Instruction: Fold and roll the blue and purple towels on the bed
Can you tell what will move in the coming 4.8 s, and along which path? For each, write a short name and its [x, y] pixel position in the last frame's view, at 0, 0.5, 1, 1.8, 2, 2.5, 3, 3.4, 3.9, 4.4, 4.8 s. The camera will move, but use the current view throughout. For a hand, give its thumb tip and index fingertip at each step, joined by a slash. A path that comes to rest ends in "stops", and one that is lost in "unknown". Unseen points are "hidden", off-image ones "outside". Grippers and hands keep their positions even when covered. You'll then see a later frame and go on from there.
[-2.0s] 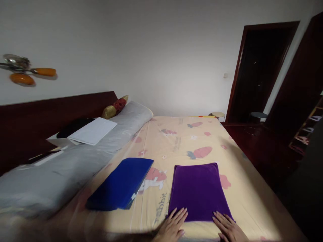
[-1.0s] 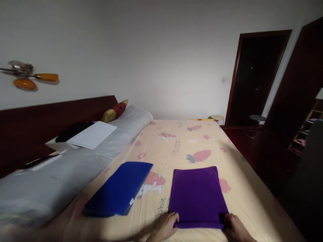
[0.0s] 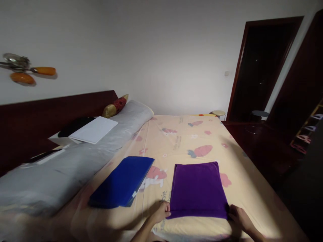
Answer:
left hand: [170, 214]/[169, 213] [175, 215]/[180, 210] [182, 220]/[191, 212] [175, 221]/[185, 213] [173, 218]/[181, 213] [169, 217]/[174, 214] [167, 214]/[169, 212] [186, 224]/[199, 216] [184, 225]/[191, 209] [186, 226]/[192, 210] [183, 219]/[187, 204]
right hand: [230, 214]/[231, 215] [221, 216]/[221, 213] [220, 218]/[212, 212] [221, 220]/[216, 211] [221, 217]/[218, 211] [231, 217]/[224, 215] [232, 215]/[226, 208] [214, 222]/[205, 214] [214, 225]/[210, 209] [214, 228]/[208, 211] [217, 220]/[214, 205]

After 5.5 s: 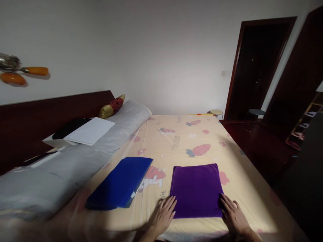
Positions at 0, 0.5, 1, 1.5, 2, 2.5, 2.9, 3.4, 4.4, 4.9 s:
left hand: [174, 213]/[179, 201] [179, 222]/[187, 214] [169, 215]/[175, 211] [168, 221]/[172, 217] [183, 222]/[190, 207] [182, 223]/[189, 208] [179, 224]/[187, 215] [174, 216]/[177, 212] [170, 220]/[169, 215] [181, 220]/[191, 210]
right hand: [223, 212]/[219, 200] [219, 218]/[212, 211] [226, 215]/[220, 212] [228, 214]/[224, 213] [214, 219]/[206, 209] [220, 215]/[214, 205] [217, 221]/[210, 209] [221, 214]/[217, 212] [232, 215]/[230, 217] [215, 219]/[206, 209]

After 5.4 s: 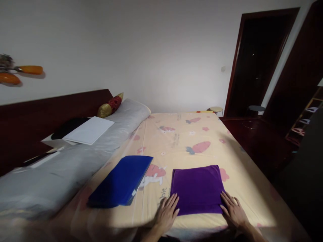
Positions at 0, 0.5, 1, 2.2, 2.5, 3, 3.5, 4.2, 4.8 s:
left hand: [178, 210]/[181, 198] [194, 223]/[198, 208] [189, 210]/[192, 199] [178, 214]/[183, 208] [170, 210]/[174, 204] [168, 214]/[170, 209] [190, 220]/[197, 205] [178, 218]/[186, 206] [169, 212]/[178, 204]
right hand: [220, 207]/[218, 195] [209, 218]/[204, 205] [212, 208]/[208, 199] [222, 211]/[216, 205] [226, 206]/[222, 201] [228, 208]/[228, 209] [208, 220]/[202, 205] [221, 214]/[215, 204] [228, 207]/[226, 204]

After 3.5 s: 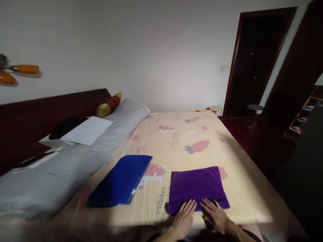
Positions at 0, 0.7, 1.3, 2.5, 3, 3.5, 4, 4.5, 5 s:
left hand: [190, 218]/[197, 203] [178, 216]/[186, 204] [169, 210]/[177, 202] [180, 209]/[188, 199] [177, 212]/[180, 197] [186, 222]/[192, 201] [171, 216]/[178, 198] [186, 218]/[193, 198] [176, 192]/[180, 183]
right hand: [207, 217]/[201, 202] [220, 211]/[214, 201] [227, 204]/[225, 201] [220, 205]/[213, 199] [219, 208]/[216, 193] [210, 216]/[205, 201] [221, 203]/[217, 193] [209, 208]/[204, 196] [218, 190]/[215, 182]

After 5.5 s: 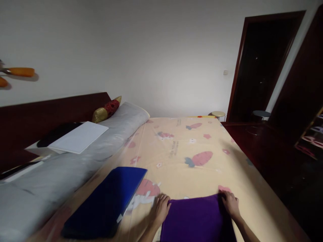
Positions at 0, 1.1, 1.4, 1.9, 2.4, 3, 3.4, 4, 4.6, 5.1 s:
purple towel: [196, 222] [196, 220] [197, 224] [198, 225] [198, 222] [198, 221] [198, 224] [198, 224] [199, 231] [198, 228]
left hand: [168, 203]/[171, 203] [159, 216]/[164, 203] outside/[180, 239] outside outside/[170, 237] outside/[169, 239] outside/[177, 230] outside/[176, 230] outside/[173, 236] outside
right hand: [223, 196]/[221, 191] [229, 212]/[226, 200] outside/[215, 239] outside outside outside/[231, 237] outside/[224, 229] outside/[222, 231] outside/[228, 240] outside/[213, 235]

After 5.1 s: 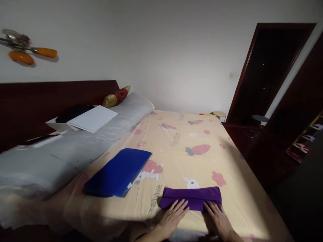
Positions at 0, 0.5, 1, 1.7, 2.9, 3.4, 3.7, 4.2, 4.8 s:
left hand: [175, 218]/[190, 208] [162, 210]/[174, 195] [163, 206]/[169, 199] [172, 210]/[181, 194] [170, 202]/[174, 190] [163, 196]/[171, 191] [179, 200]/[184, 189] [166, 201]/[172, 191] [161, 199]/[168, 191]
right hand: [212, 215]/[204, 203] [218, 211]/[214, 199] [219, 211]/[216, 202] [218, 211]/[210, 196] [212, 204]/[210, 191] [215, 197]/[211, 193] [203, 200]/[199, 189] [211, 201]/[206, 190] [216, 198]/[212, 193]

